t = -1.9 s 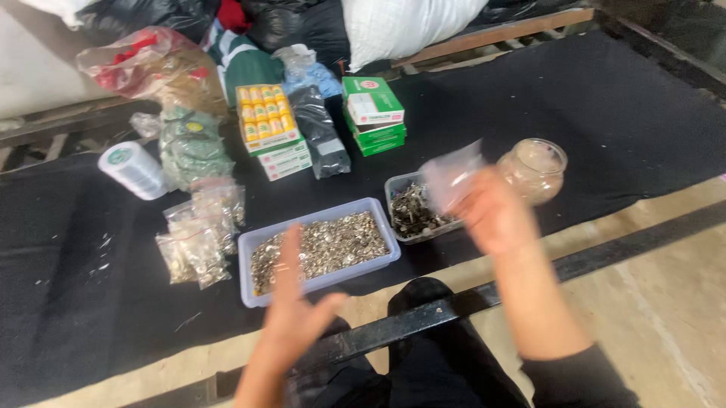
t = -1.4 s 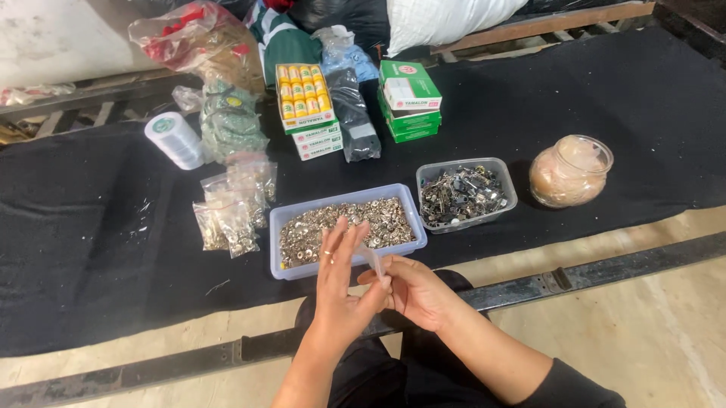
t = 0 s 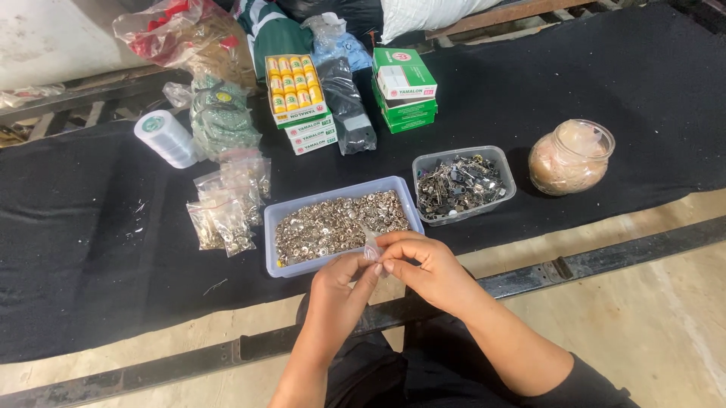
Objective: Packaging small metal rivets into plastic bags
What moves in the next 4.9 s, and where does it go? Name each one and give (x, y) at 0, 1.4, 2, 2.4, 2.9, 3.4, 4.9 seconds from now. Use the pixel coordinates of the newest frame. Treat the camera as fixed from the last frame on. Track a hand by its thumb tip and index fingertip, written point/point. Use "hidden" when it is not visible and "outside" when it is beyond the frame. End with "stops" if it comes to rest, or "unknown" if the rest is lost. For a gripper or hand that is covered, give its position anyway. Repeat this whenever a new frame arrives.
small clear plastic bag: (371, 246) (394, 326) (385, 324) (384, 337) (367, 335) (260, 208) (303, 213)
left hand: (379, 268)/(384, 271) (380, 311)/(377, 324) (397, 347)/(407, 314) (405, 365)/(395, 347) (374, 337)/(384, 315) (266, 205)/(249, 186) (322, 219)/(294, 193)
right hand: (386, 263)/(381, 267) (399, 321)/(412, 324) (404, 364)/(416, 343) (405, 362)/(418, 355) (385, 305)/(383, 305) (340, 232)/(326, 227) (370, 241)/(351, 230)

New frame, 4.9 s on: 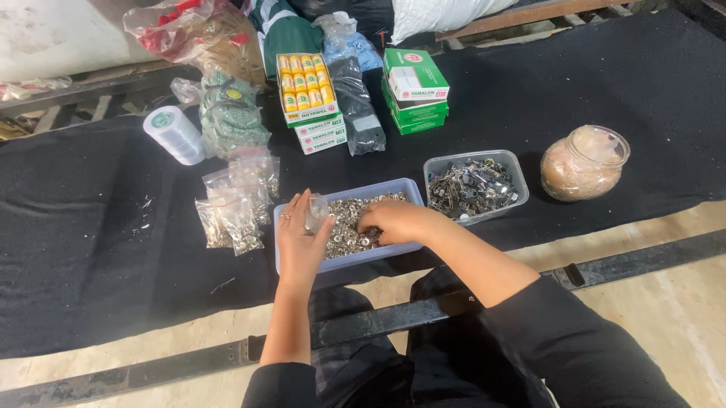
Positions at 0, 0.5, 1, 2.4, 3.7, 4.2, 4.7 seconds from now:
small clear plastic bag: (315, 213) (324, 216) (326, 215) (338, 217) (339, 218) (333, 214) (321, 211)
handful of metal rivets: (371, 232) (383, 216) (378, 210) (357, 199) hidden hidden hidden
left hand: (334, 219)/(306, 193) (340, 224)/(314, 196) (343, 227)/(316, 193) (351, 230)/(333, 204) (348, 228)/(334, 207) (346, 225)/(327, 202) (336, 219)/(314, 197)
right hand: (381, 243)/(362, 231) (383, 225)/(379, 217) (375, 203)/(367, 193) (359, 204)/(342, 190) (335, 192)/(319, 182) (341, 191)/(330, 190) (365, 244)/(356, 235)

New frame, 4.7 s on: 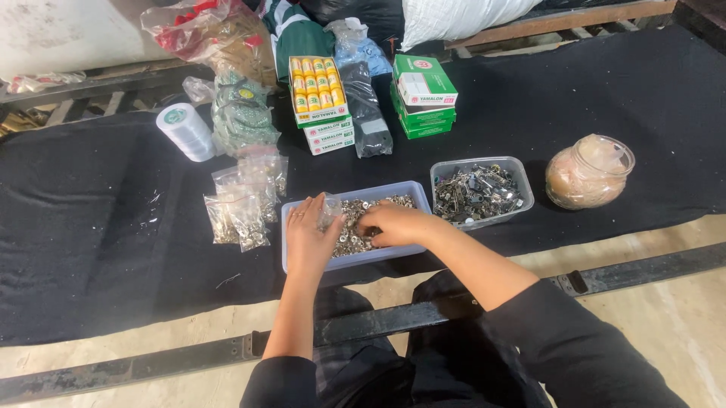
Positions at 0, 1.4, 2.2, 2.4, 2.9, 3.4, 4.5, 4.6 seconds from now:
handful of metal rivets: (368, 231) (379, 201) (360, 200) (358, 201) hidden hidden hidden hidden
left hand: (344, 219)/(323, 197) (355, 227)/(339, 203) (354, 227)/(337, 203) (354, 227)/(337, 204) (354, 228)/(336, 205) (355, 226)/(338, 203) (349, 223)/(331, 201) (343, 219)/(327, 199)
right hand: (372, 244)/(363, 235) (379, 207)/(368, 194) (359, 206)/(349, 193) (360, 206)/(346, 193) (361, 207)/(342, 195) (361, 207)/(337, 192) (375, 212)/(362, 207) (378, 227)/(371, 217)

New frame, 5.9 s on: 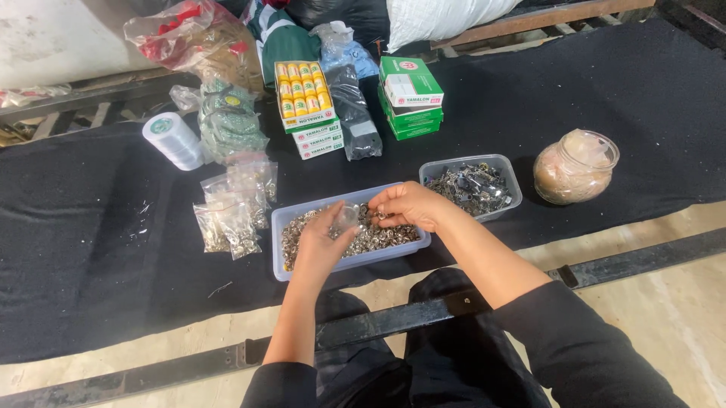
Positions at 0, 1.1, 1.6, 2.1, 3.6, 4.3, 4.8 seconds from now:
small clear plastic bag: (345, 219) (348, 220) (348, 220) (325, 224) (361, 258) (190, 256) (206, 240)
handful of metal rivets: (379, 214) (359, 205) hidden hidden hidden hidden hidden
left hand: (357, 230)/(343, 202) (361, 232)/(343, 206) (362, 231)/(342, 205) (293, 207)/(322, 190) (352, 239)/(371, 242) (190, 244)/(196, 239) (169, 244)/(161, 241)
right hand: (379, 211)/(371, 204) (363, 207)/(344, 191) (363, 206)/(341, 192) (356, 198)/(343, 191) (362, 241)/(371, 240) (441, 255)/(434, 255) (449, 258)/(440, 258)

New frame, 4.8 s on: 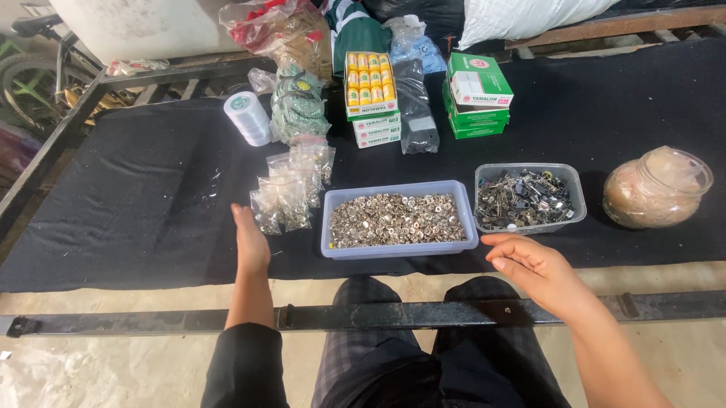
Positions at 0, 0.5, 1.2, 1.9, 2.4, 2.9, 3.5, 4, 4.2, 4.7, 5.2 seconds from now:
small clear plastic bag: hidden hidden hidden (512, 164) (426, 223) (424, 241) (427, 265) (413, 285) (412, 291) (421, 302) (429, 301)
left hand: (237, 208)/(230, 205) (238, 222)/(235, 216) (331, 263)/(309, 234) (392, 254)/(374, 212) (403, 232)/(412, 225) (418, 250)/(410, 251) (429, 276)/(429, 261) (422, 276)/(418, 275) (420, 284)/(417, 280) (420, 300)/(420, 298) (423, 301)/(405, 316)
right hand: (497, 264)/(488, 262) (643, 185)/(626, 179) (670, 192)/(665, 184) (557, 159)/(560, 155) (461, 222)/(458, 226) (448, 244)/(435, 233) (439, 267)/(441, 267) (431, 274)/(425, 266) (429, 282)/(427, 279) (432, 305)/(430, 303) (443, 299)/(447, 307)

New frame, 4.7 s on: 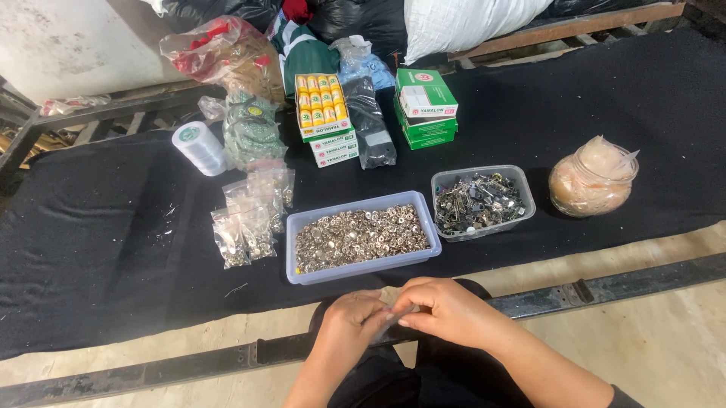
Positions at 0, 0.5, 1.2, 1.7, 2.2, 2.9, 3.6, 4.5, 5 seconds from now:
small clear plastic bag: (391, 318) (400, 315) (396, 335) (396, 360) (392, 359) (388, 367) (317, 264) (331, 216) (340, 220)
left hand: (390, 316)/(390, 314) (394, 316)/(378, 335) (391, 327)/(401, 326) (405, 377)/(420, 362) (408, 383)/(420, 353) (405, 393)/(412, 369) (328, 265)/(326, 241) (349, 224)/(322, 196) (354, 230)/(334, 201)
right hand: (402, 320)/(399, 318) (414, 311)/(418, 319) (405, 331)/(395, 333) (412, 398)/(425, 384) (398, 393)/(422, 379) (398, 404)/(422, 387) (387, 241)/(379, 228) (381, 246)/(375, 237) (385, 248)/(378, 238)

